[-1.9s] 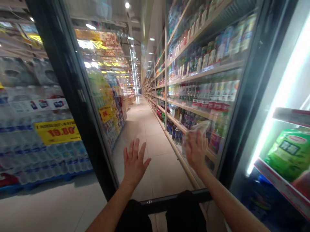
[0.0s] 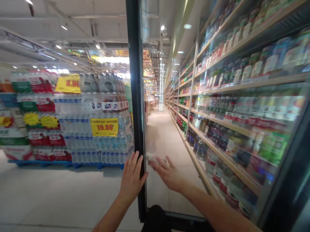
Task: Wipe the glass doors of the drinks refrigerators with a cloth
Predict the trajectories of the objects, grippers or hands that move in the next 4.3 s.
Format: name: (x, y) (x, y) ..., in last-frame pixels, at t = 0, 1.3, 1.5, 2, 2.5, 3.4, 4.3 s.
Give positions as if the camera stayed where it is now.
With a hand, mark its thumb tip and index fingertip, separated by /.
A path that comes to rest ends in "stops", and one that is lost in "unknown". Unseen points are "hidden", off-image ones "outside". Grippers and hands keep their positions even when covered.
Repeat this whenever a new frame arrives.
white cleaning cloth: (151, 158) (156, 101) (167, 104) (210, 95) (234, 106) (288, 83) (286, 62)
left hand: (145, 170)/(142, 157) (151, 132)/(143, 115) unknown
right hand: (161, 172)/(152, 164) (156, 126)/(150, 117) (168, 120)/(162, 111) (197, 117)/(194, 107) (225, 124)/(223, 113) (253, 103)/(257, 89) (247, 84)/(259, 66)

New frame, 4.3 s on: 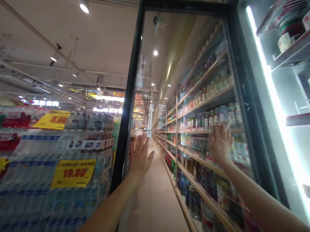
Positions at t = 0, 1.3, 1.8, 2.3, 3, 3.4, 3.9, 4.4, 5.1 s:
white cleaning cloth: (224, 126) (186, 135) (180, 140) (180, 135) (157, 122) (168, 128) (170, 115) (201, 127) (233, 134)
left hand: (152, 151)/(149, 138) (152, 150)/(149, 138) (158, 151)/(156, 137) (190, 150)/(188, 139) (165, 138)/(165, 127) (170, 140)/(173, 130) (172, 130)/(173, 121) (198, 137)/(203, 129) (232, 150)/(238, 143)
right hand: (208, 136)/(212, 126) (186, 150)/(182, 141) (175, 158)/(171, 149) (210, 157)/(213, 145) (210, 157)/(213, 145) (207, 149)/(209, 136) (211, 150)/(214, 137) (227, 148)/(231, 135) (257, 159)/(260, 146)

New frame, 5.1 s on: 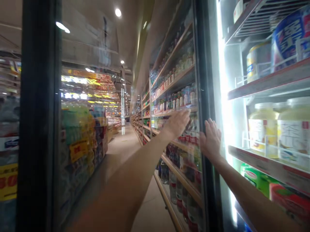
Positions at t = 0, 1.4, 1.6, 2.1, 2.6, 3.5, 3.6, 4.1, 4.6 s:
white cleaning cloth: (186, 113) (155, 190) (149, 159) (133, 204) (117, 189) (65, 129) (84, 131) (120, 126) (125, 117)
left hand: (184, 128)/(190, 121) (145, 197)/(156, 188) (138, 190)/(150, 179) (121, 213)/(134, 201) (107, 199)/(117, 189) (90, 153)/(86, 138) (98, 150)/(97, 136) (114, 138)/(118, 125) (124, 131)/(129, 119)
right hand: (201, 134)/(205, 121) (174, 167)/(173, 154) (171, 171)/(171, 158) (157, 183)/(152, 170) (149, 179)/(142, 167) (155, 156)/(152, 144) (157, 153)/(156, 139) (164, 152)/(163, 138) (164, 144)/(163, 131)

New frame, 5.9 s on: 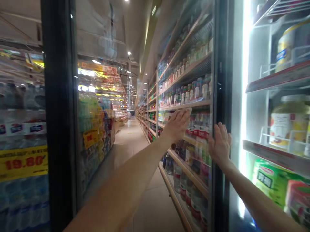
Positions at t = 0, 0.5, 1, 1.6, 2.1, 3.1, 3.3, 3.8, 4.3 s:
white cleaning cloth: (188, 111) (203, 135) (190, 166) (164, 169) (137, 155) (107, 160) (115, 138) (150, 162) (175, 161)
left hand: (186, 132)/(191, 124) (197, 153)/(203, 147) (184, 182)/(191, 176) (153, 186)/(162, 179) (127, 179)/(137, 171) (106, 170)/(111, 159) (113, 155)/(119, 144) (139, 172)/(150, 166) (168, 173)/(178, 166)
right hand: (209, 137)/(214, 125) (215, 146)/(219, 133) (205, 150)/(206, 137) (185, 156)/(185, 143) (161, 160)/(156, 147) (159, 151)/(156, 138) (160, 151)/(156, 140) (175, 151)/(174, 137) (191, 158)/(190, 144)

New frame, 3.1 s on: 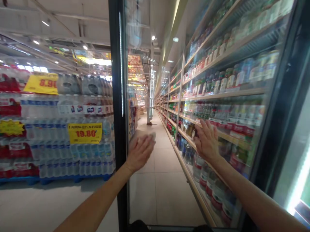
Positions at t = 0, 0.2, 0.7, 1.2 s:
white cleaning cloth: (151, 137) (158, 118) (187, 144) (211, 148)
left hand: (149, 144)/(155, 136) (156, 133)/(163, 124) (176, 151)/(187, 148) (203, 157)/(215, 153)
right hand: (196, 136)/(196, 123) (197, 136)/(196, 124) (213, 138)/(213, 124) (232, 148)/(235, 134)

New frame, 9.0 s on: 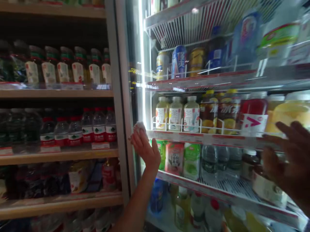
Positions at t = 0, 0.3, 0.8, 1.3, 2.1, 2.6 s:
white cleaning cloth: (139, 129) (190, 129) (174, 139) (152, 149) (153, 134) (165, 124)
left hand: (163, 141)/(151, 129) (192, 150)/(187, 133) (183, 159)/(182, 146) (174, 163)/(170, 153) (175, 150)/(169, 136) (184, 144)/(178, 130)

